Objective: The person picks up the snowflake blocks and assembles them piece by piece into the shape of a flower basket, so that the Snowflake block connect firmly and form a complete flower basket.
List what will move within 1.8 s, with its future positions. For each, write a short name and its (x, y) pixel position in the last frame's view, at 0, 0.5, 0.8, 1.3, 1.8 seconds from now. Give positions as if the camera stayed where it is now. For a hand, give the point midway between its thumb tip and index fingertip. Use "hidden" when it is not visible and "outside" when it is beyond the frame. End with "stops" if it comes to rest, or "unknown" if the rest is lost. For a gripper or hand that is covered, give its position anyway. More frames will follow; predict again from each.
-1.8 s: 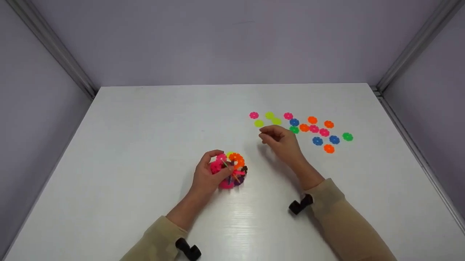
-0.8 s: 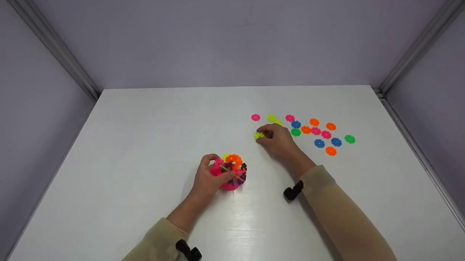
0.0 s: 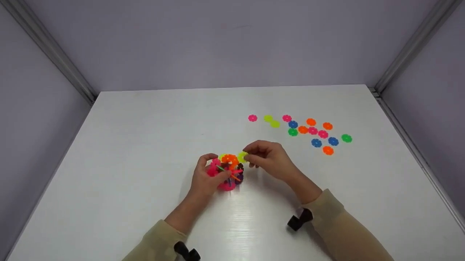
multicolored snowflake block basket: (226, 173) (225, 173) (225, 174) (225, 174) (236, 181)
right hand: (245, 153) (241, 156) stops

